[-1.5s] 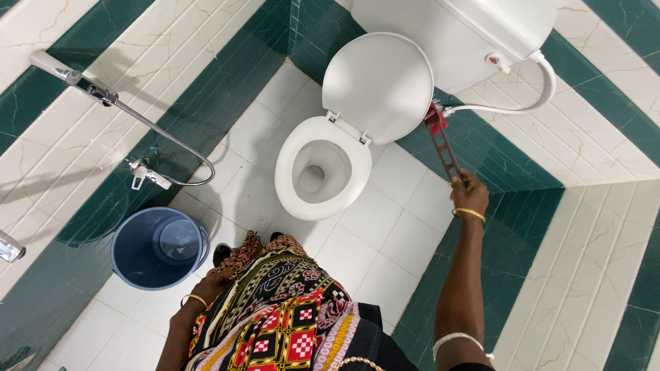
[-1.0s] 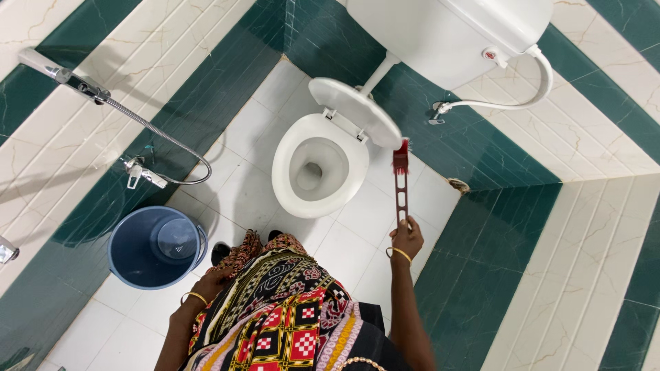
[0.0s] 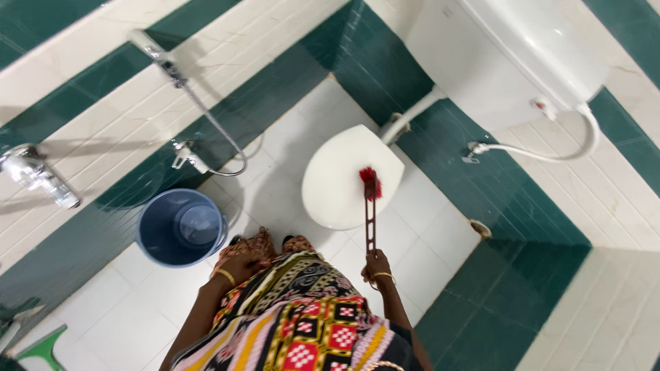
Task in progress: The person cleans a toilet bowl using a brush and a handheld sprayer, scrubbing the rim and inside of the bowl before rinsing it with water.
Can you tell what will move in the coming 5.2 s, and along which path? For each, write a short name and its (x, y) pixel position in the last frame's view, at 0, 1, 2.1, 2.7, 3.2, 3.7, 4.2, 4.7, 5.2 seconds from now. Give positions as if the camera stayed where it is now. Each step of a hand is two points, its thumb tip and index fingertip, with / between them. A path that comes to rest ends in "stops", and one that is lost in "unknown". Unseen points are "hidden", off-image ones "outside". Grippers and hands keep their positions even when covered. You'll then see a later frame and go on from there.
red toilet brush: (370, 214) (283, 319) (277, 256) (282, 259) stops
chrome handheld sprayer with hose: (158, 56) (105, 14) (226, 153) (226, 177) (226, 180) (230, 180) (233, 213) (216, 196) (233, 178)
left hand: (261, 264)/(266, 258) (115, 27)/(89, 10) (212, 150)/(225, 151) (215, 182)/(230, 172) (215, 184)/(230, 174) (218, 186)/(235, 174) (221, 217)/(240, 208) (204, 202)/(221, 192) (219, 181)/(237, 170)
right hand: (367, 252)/(366, 252) (264, 328)/(262, 322) (253, 289)/(250, 288) (253, 295)/(251, 294) stops

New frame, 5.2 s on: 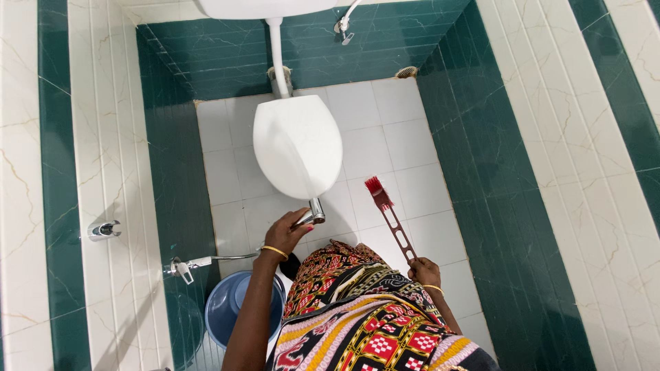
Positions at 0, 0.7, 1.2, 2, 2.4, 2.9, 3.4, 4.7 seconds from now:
red toilet brush: (393, 220) (389, 220) (375, 214) (369, 202) (370, 199) (339, 136) (361, 196) (374, 182)
chrome handheld sprayer with hose: (310, 216) (303, 219) (258, 224) (265, 225) (272, 223) (277, 221) (284, 223) (313, 221)
left hand: (311, 228)/(307, 209) (310, 235)/(300, 216) (275, 235)/(256, 216) (282, 235)/(263, 218) (288, 233)/(269, 214) (293, 232)/(275, 214) (299, 233)/(280, 217) (327, 230)/(309, 217)
right hand: (410, 259)/(407, 261) (409, 259)/(406, 261) (397, 235)/(397, 239) (389, 221)/(387, 226) (391, 218)/(391, 223) (376, 176)/(373, 180) (390, 210)/(389, 213) (394, 190)/(392, 194)

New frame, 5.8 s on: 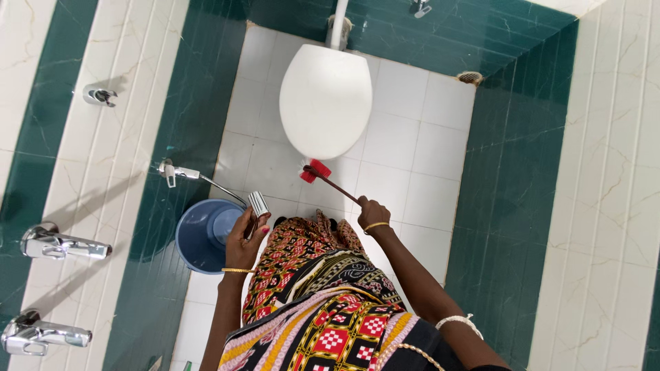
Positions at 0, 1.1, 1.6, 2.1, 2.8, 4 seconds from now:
red toilet brush: (335, 187) (356, 182) (388, 159) (425, 51) (410, 203) (380, 258)
chrome handheld sprayer with hose: (256, 211) (259, 214) (268, 209) (290, 213) (291, 154) (254, 112)
white toilet lid: (326, 100) (326, 100) (338, 83) (347, 12) (338, 14) (338, 14)
left hand: (268, 226)/(255, 204) (270, 228)/(257, 207) (279, 225)/(267, 201) (298, 231)/(288, 204) (292, 172)/(292, 147) (252, 133)/(265, 131)
right hand: (365, 209)/(361, 203) (395, 208)/(392, 202) (436, 203)/(432, 196) (440, 107)/(445, 100) (415, 231)/(415, 231) (384, 282)/(387, 280)

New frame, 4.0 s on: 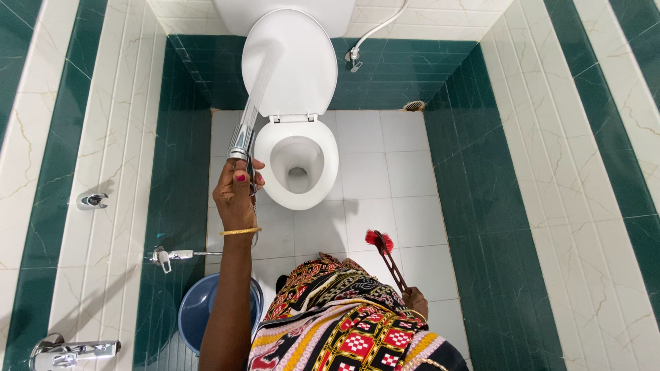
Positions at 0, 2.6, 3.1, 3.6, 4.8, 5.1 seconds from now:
red toilet brush: (392, 266) hidden hidden (391, 260) (389, 247) (376, 208)
chrome handheld sprayer with hose: (240, 153) (271, 200) (252, 206) (267, 224) (289, 214) (288, 214)
left hand: (242, 169)/(253, 167) (270, 211)/(278, 202) (253, 217)/(256, 207) (266, 230)/(265, 220) (290, 224)/(288, 212) (290, 223)/(288, 211)

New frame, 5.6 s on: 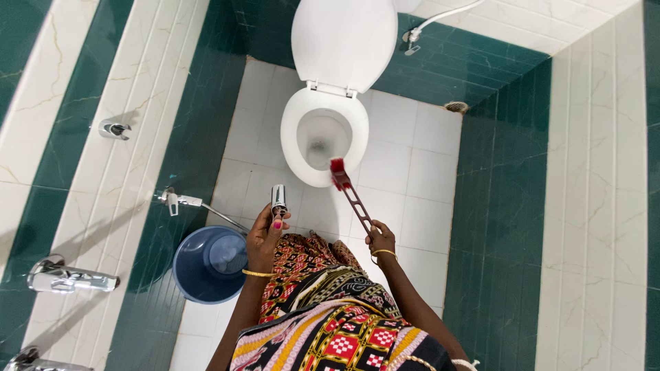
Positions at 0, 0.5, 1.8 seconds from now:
red toilet brush: (355, 200) (330, 191) (320, 182)
chrome handheld sprayer with hose: (277, 206) (230, 186) (97, 132)
left hand: (280, 220)/(276, 202) (242, 198)/(225, 179) (118, 137)/(98, 124)
right hand: (371, 226)/(370, 221) (348, 218)/(347, 213) (334, 212)/(334, 207)

